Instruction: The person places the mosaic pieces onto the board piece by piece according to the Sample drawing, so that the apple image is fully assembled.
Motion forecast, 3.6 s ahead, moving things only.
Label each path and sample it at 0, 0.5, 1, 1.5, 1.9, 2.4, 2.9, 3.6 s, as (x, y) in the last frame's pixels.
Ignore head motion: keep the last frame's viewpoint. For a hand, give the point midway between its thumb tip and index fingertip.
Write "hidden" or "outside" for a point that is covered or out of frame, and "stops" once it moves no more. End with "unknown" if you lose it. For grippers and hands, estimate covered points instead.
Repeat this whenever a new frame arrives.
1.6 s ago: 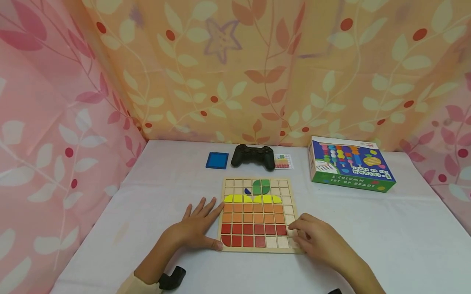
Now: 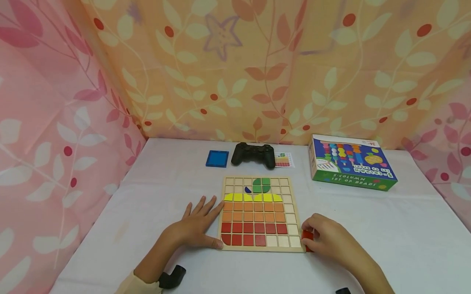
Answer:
red square mosaic tile: (308, 235) (271, 238) stops
red quarter-circle mosaic tile: (309, 248) (309, 247) (310, 246) (310, 245) (310, 244) (314, 243) (313, 238) (292, 240)
right hand: (301, 240) (266, 245) (281, 243) (301, 251) (303, 247) (309, 249) (308, 245) (289, 242)

